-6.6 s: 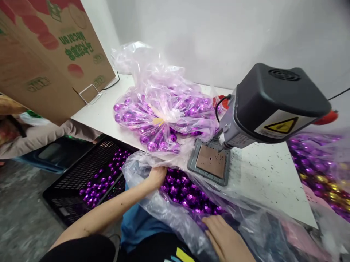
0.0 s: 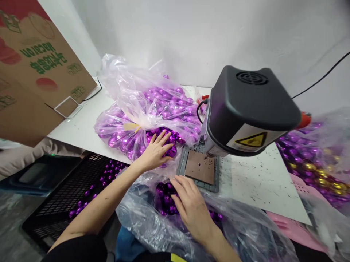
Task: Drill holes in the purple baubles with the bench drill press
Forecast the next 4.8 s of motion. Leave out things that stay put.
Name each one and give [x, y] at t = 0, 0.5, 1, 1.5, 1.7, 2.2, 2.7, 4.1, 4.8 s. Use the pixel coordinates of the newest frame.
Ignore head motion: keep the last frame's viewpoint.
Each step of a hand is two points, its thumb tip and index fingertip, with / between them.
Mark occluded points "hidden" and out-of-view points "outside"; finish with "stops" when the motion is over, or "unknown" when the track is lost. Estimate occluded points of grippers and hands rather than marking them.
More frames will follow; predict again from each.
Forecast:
shiny purple bauble: [171, 151] [167, 158] [190, 190] [188, 189] [192, 186] [192, 180] [195, 161] [203, 163] [203, 164]
drill press lever with red knob: [304, 119] [304, 119] [304, 119] [304, 119] [304, 119] [304, 119] [304, 119] [301, 121] [305, 147]
left hand: [171, 153]/[174, 143] [167, 154]/[171, 148] [186, 183]/[191, 179] [187, 182]/[192, 182] [194, 193]/[193, 176] [195, 190]/[195, 170] [200, 163]/[196, 153] [206, 168]/[206, 155] [206, 168]/[205, 157]
right hand: [173, 194]/[168, 179] [187, 200]/[185, 178] [189, 195]/[188, 176] [195, 204]/[193, 183] [200, 192]/[196, 178] [204, 191]/[201, 178] [258, 182]/[248, 174] [308, 93]/[278, 111] [275, 138]/[275, 149]

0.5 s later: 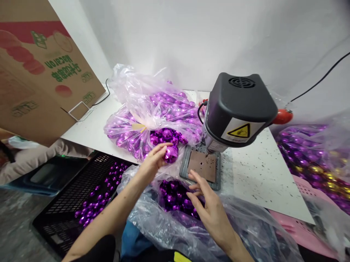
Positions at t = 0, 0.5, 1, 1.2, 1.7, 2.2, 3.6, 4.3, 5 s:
shiny purple bauble: [171, 154] [193, 184] [191, 183] [194, 180] [195, 175] [197, 158] [205, 160] stops
drill press lever with red knob: [283, 116] [283, 116] [283, 116] [283, 116] [283, 116] [283, 116] [286, 115] [289, 137] [254, 177]
left hand: [171, 150]/[175, 146] [189, 176]/[193, 175] [189, 176]/[194, 177] [196, 186]/[196, 172] [197, 184]/[197, 166] [202, 160]/[199, 151] [208, 165]/[208, 153] stops
right hand: [189, 192]/[187, 172] [191, 188]/[191, 171] [197, 197]/[195, 177] [202, 185]/[198, 173] [205, 185]/[203, 174] [256, 175]/[248, 169] [289, 92]/[269, 108] [266, 131]/[267, 141] [245, 169]/[243, 161]

